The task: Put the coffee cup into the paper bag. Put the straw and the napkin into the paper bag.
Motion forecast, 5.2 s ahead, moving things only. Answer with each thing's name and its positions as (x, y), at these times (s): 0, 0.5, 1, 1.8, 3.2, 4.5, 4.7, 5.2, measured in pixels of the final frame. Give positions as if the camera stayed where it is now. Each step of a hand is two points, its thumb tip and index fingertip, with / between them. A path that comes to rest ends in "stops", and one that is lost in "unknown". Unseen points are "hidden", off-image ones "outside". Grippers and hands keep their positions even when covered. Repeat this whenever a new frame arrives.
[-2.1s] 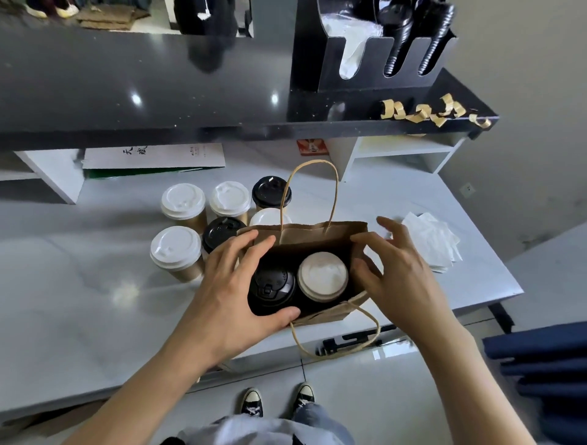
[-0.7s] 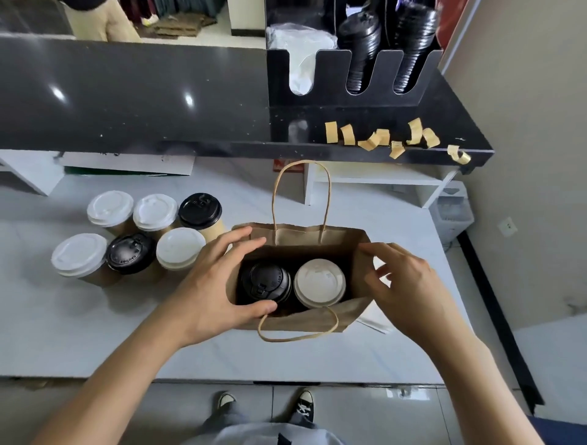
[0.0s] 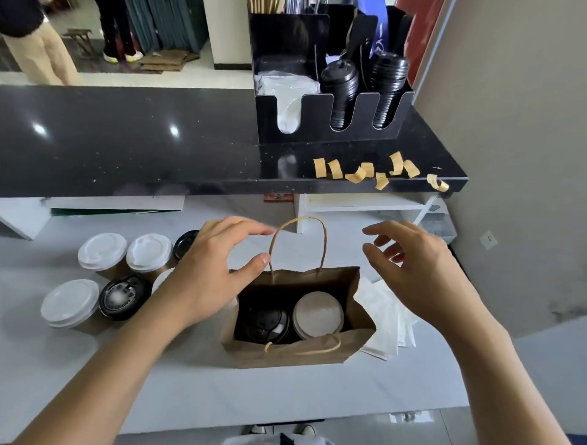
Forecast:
left hand: (268, 255)/(273, 232) (302, 159)/(309, 131) (295, 35)/(299, 18) (288, 10)/outside outside outside outside (309, 7)/outside
right hand: (367, 246)/(364, 232) (369, 150)/(364, 139) (336, 38)/(328, 43) outside/(321, 1) outside outside outside outside

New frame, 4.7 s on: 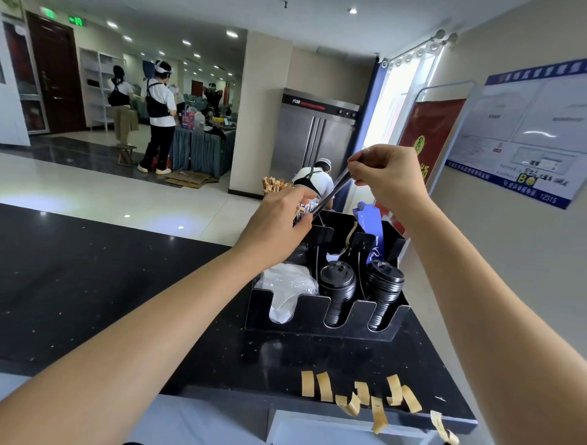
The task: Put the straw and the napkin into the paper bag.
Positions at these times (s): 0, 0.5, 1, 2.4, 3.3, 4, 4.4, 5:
wrapped black straws: (329, 197) (325, 257) (317, 311) outside hidden hidden hidden hidden
left hand: (308, 212)/(314, 193) (320, 266)/(325, 257) (313, 335)/(312, 322) outside outside outside outside outside
right hand: (354, 167)/(352, 167) (357, 209)/(357, 199) (331, 309)/(323, 292) outside outside outside outside outside

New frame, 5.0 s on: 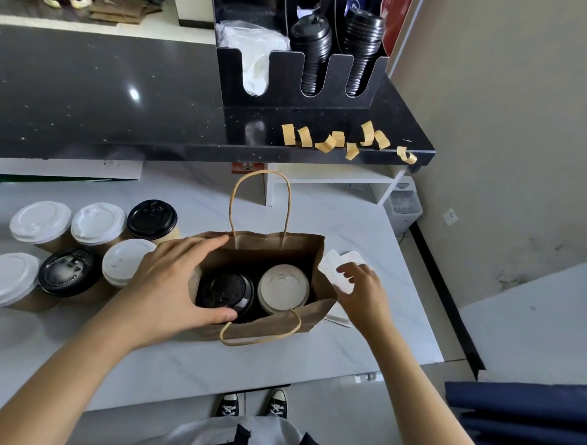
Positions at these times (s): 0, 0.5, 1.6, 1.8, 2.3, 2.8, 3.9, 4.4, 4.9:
brown paper bag: (259, 289) (260, 288) (258, 286) (257, 285) (257, 286) (256, 285) (245, 287) stops
white paper napkins: (341, 271) (352, 274) (358, 264) (343, 274) (345, 271) (342, 264) (227, 208) (224, 277) (222, 279)
left hand: (233, 321)/(231, 238) (233, 319)/(231, 240) (229, 314)/(228, 240) (228, 314)/(227, 240) (226, 312)/(227, 239) (226, 311)/(225, 239) (227, 313)/(222, 233) (231, 315)/(222, 231) (219, 283)/(221, 237)
right hand: (333, 292)/(335, 276) (334, 297)/(333, 297) (371, 261)/(364, 255) (344, 274)/(335, 271) (341, 300)/(332, 304) (336, 281)/(339, 284) (283, 244)/(268, 235) (257, 300)/(244, 283) (266, 253)/(265, 253)

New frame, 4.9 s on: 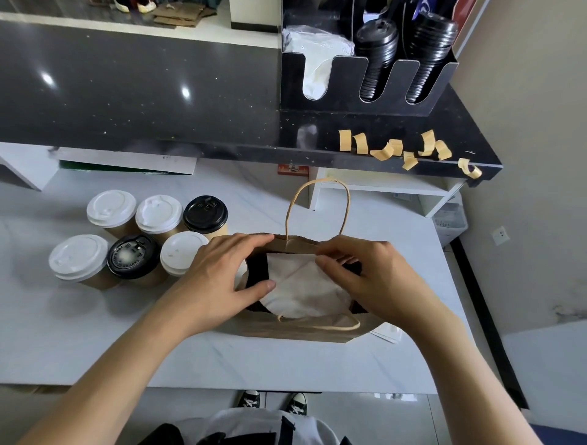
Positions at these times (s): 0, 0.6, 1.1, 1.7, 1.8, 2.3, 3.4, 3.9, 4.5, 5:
white paper napkins: (305, 287) (306, 274) (306, 274) (306, 274) (306, 274) (306, 274) (302, 273) (304, 276) hidden hidden
left hand: (273, 284)/(275, 238) (259, 303)/(241, 251) (258, 314)/(252, 278) (254, 294)/(245, 251) (256, 293)/(256, 246) (257, 281)/(260, 269) (261, 292)/(262, 257) (262, 292)/(264, 260) (259, 282)/(262, 266) (260, 275)/(265, 264)
right hand: (321, 259)/(319, 259) (384, 261)/(381, 282) (366, 295)/(356, 290) (355, 298)/(365, 256) (356, 293)/(359, 267) (358, 284)/(363, 272) (331, 299)/(313, 289) (321, 302)/(320, 298) (355, 293)/(350, 264) (361, 281)/(359, 270)

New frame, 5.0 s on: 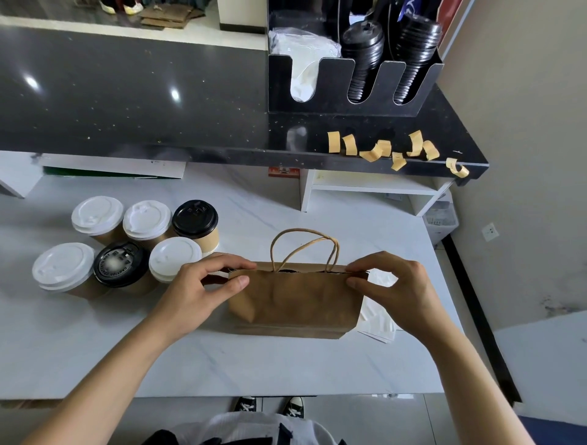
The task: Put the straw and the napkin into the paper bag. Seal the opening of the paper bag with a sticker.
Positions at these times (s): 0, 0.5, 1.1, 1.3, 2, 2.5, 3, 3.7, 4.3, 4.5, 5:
tan sticker strip: (334, 142) (334, 142) (334, 142) (333, 141) (341, 107) (330, 124) (302, 186) (221, 276) (229, 268) (231, 269) (234, 272)
left hand: (251, 280)/(255, 269) (246, 269)/(250, 261) (244, 272)/(250, 261) (243, 274)/(249, 263) (241, 281)/(246, 267) (238, 286)/(243, 273) (237, 288)/(244, 277) (239, 289)/(231, 239) (236, 288)/(237, 242) (236, 287)/(243, 254) (235, 288)/(241, 275)
right hand: (353, 283)/(351, 272) (358, 261)/(350, 259) (345, 134)/(346, 134) (342, 134)/(340, 139) (348, 104)/(345, 107) (347, 135)/(340, 135) (342, 237)/(325, 209) (240, 306)/(229, 288) (248, 287)/(236, 278) stops

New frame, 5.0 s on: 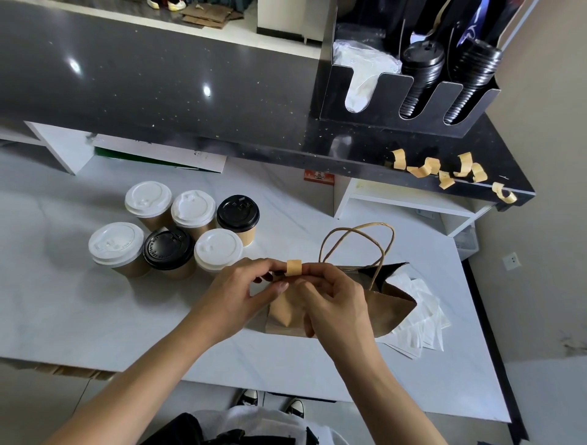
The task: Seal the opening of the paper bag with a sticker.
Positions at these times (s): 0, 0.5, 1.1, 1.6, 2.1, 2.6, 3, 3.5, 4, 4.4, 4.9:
brown paper bag: (339, 302) (339, 303) (341, 305) (341, 303) (340, 304) (345, 306) (351, 308) (348, 306) (344, 304) stops
tan sticker strip: (293, 268) (291, 286) (293, 287) (296, 285) (296, 282) (305, 276) stops
left hand: (284, 285)/(290, 272) (284, 285)/(294, 270) (288, 283)/(296, 272) (293, 275)/(291, 271) (298, 287)/(294, 268) (332, 298)/(328, 261) (362, 288)/(362, 228) (394, 295)/(391, 265) (372, 278)/(364, 282) (371, 286)/(364, 281) (371, 290)/(366, 285)
right hand: (305, 285)/(295, 275) (302, 288)/(292, 301) (296, 303)/(288, 296) (301, 310)/(292, 306) (304, 312)/(296, 309) (391, 307)/(398, 308) (395, 315)/(415, 284) (396, 301)/(410, 289) (400, 293)/(402, 284) (398, 290)/(402, 284) (398, 287)/(401, 284)

